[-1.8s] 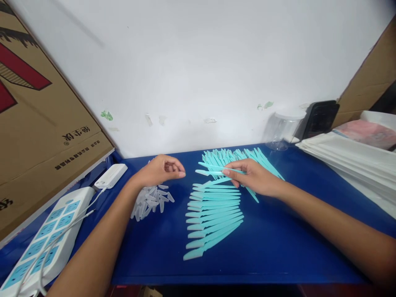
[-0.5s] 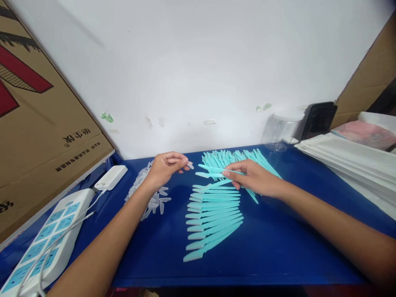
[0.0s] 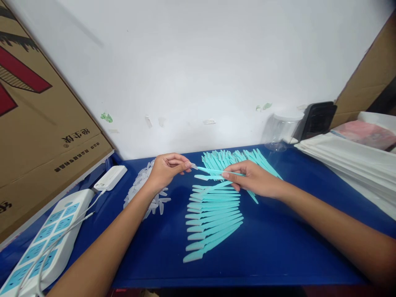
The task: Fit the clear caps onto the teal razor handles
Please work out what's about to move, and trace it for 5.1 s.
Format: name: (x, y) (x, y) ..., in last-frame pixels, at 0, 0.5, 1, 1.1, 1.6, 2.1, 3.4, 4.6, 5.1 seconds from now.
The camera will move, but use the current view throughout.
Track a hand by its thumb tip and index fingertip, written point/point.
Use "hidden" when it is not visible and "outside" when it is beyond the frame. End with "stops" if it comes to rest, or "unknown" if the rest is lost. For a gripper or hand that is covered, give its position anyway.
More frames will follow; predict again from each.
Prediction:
teal razor handle: (218, 177) (217, 180) (216, 182) (217, 182) (217, 179) (223, 177) (211, 171) (215, 191) (216, 194)
teal razor handle: (220, 172) (219, 175) (218, 178) (218, 177) (217, 175) (203, 159) (211, 167) (217, 187) (216, 187)
clear plastic cap: (192, 166) (200, 171) (200, 175) (200, 175) (198, 174) (186, 163) (193, 167) (199, 187) (198, 186)
left hand: (192, 164)/(188, 164) (202, 171)/(197, 171) (203, 174)/(204, 179) (202, 174)/(203, 181) (202, 173)/(204, 178) (189, 159)/(188, 169) (194, 167)/(193, 177) (203, 188)/(199, 190) (201, 188)/(198, 189)
right hand: (223, 176)/(229, 187) (221, 179)/(231, 190) (219, 179)/(226, 191) (220, 179)/(228, 192) (221, 178)/(226, 189) (225, 174)/(224, 178) (225, 168)/(224, 168) (222, 191)/(228, 195) (221, 190)/(225, 195)

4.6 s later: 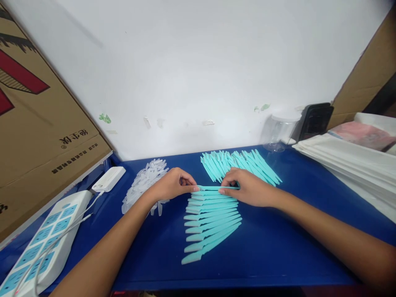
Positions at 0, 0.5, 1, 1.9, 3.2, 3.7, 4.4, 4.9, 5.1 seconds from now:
clear plastic cap: hidden hidden hidden hidden (173, 193) (173, 192) (186, 176) stops
left hand: (201, 189)/(198, 191) (200, 189)/(197, 190) (200, 187)/(196, 191) (198, 186)/(194, 186) (178, 194)/(173, 190) (175, 199)/(170, 195) (190, 180)/(185, 180) stops
right hand: (220, 192)/(226, 196) (220, 191)/(224, 196) (219, 188)/(224, 194) (223, 186)/(226, 188) (229, 176)/(232, 178) (229, 177)/(234, 177) (229, 178)/(239, 175) (232, 176)/(240, 174) (229, 174)/(234, 171)

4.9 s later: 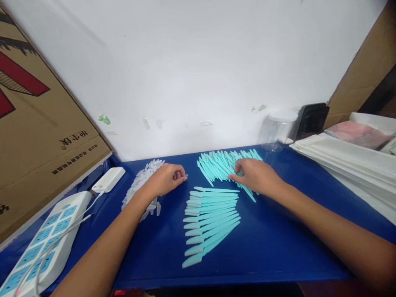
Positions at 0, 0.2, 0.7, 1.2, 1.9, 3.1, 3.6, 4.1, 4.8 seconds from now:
clear plastic cap: (185, 176) (185, 176) (187, 175) (200, 184) (198, 183) (197, 169) (199, 171) (200, 175) (204, 171)
left hand: (188, 178)/(184, 180) (188, 178)/(185, 179) (189, 178)/(187, 180) (201, 187)/(199, 189) (201, 184)/(200, 186) (197, 171)/(198, 169) (198, 171)/(198, 170) (195, 174)/(195, 176) (182, 178)/(177, 178)
right hand: (231, 175)/(239, 174) (228, 174)/(232, 170) (224, 175)/(226, 175) (215, 173)/(224, 173) (210, 170)/(218, 170) (221, 169)/(229, 178) (221, 169)/(228, 177) (217, 174)/(225, 185) (220, 171)/(227, 181)

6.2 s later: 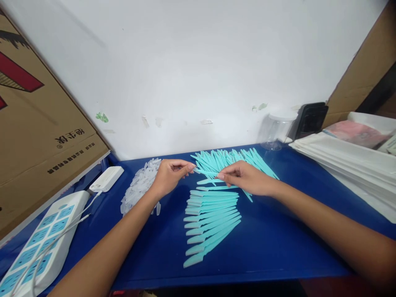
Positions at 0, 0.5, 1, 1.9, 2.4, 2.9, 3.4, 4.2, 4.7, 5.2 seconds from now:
teal razor handle: (220, 181) (217, 181) (217, 182) (218, 182) (219, 181) (219, 180) (218, 204) (215, 213) hidden hidden
teal razor handle: (217, 174) (216, 176) (217, 177) (210, 163) (217, 175) (217, 174) (217, 199) (214, 208) hidden hidden
clear plastic cap: (194, 169) (199, 172) (201, 176) (190, 166) (198, 175) (199, 173) hidden hidden hidden hidden
left hand: (195, 166)/(195, 168) (202, 170)/(199, 176) (203, 175)/(201, 181) (189, 162)/(183, 174) (200, 176)/(196, 186) (201, 176)/(196, 186) (193, 166)/(194, 179) (195, 169)/(195, 179) (169, 194)/(166, 189) (157, 173)/(148, 173)
right hand: (218, 179)/(231, 187) (216, 177)/(225, 188) (216, 179)/(221, 189) (228, 156)/(231, 166) (220, 176)/(220, 182) (218, 178)/(217, 183) (217, 209)/(221, 213) (213, 212)/(213, 216) (219, 180)/(219, 184) (229, 164)/(229, 168)

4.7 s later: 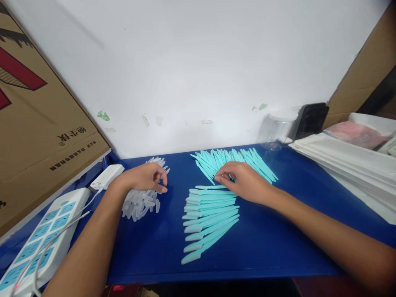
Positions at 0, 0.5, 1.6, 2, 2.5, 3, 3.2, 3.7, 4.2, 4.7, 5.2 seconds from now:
handful of clear caps: hidden (144, 175) (147, 175) (166, 163) (170, 166) (177, 170) (177, 170) (181, 174) (180, 175) stops
teal razor handle: hidden hidden hidden hidden hidden (248, 168) (243, 158) (231, 164) (229, 165) (226, 168) (225, 167)
left hand: (168, 193)/(165, 188) (156, 172)/(147, 172) (153, 170)/(146, 175) (172, 143)/(172, 156) (177, 155)/(177, 162) (183, 155)/(182, 166) (184, 154)/(183, 165) (192, 159)/(190, 169) (191, 162)/(194, 164) (195, 164)/(189, 171) (194, 165)/(192, 169)
right hand: (218, 179)/(218, 184) (228, 164)/(228, 168) (232, 161)/(231, 164) (234, 159)/(236, 164) (235, 171)/(243, 172) (239, 161)/(245, 167) (239, 151)/(239, 156) (221, 161)/(228, 170) (220, 163)/(227, 172) (217, 171)/(219, 176) (218, 173)/(221, 175)

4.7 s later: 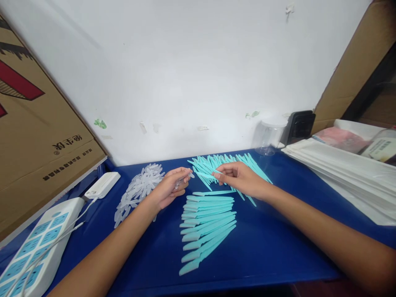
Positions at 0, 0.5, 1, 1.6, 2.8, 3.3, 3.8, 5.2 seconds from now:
teal razor handle: (222, 174) (222, 173) (217, 176) (213, 178) (219, 174) (219, 179) (222, 189) (222, 192)
clear plastic cap: (190, 174) (192, 173) (193, 172) (194, 177) (202, 172) (201, 180) (206, 195) (210, 202)
teal razor handle: hidden hidden hidden hidden hidden (219, 170) (218, 176) (215, 182)
clear plastic cap: hidden hidden hidden hidden hidden (187, 170) (192, 173) (195, 184)
left hand: (192, 170)/(187, 177) (191, 171)/(189, 175) (192, 171)/(189, 177) (198, 176)/(197, 179) (190, 174)/(196, 171) (192, 169)/(187, 177) (195, 173)/(196, 183) (198, 185)/(199, 198)
right hand: (214, 178)/(216, 182) (215, 179)/(218, 181) (216, 174)/(218, 183) (212, 180)/(215, 186) (216, 171)/(220, 183) (216, 175)/(221, 175) (216, 182)/(216, 186) (218, 186)/(215, 185)

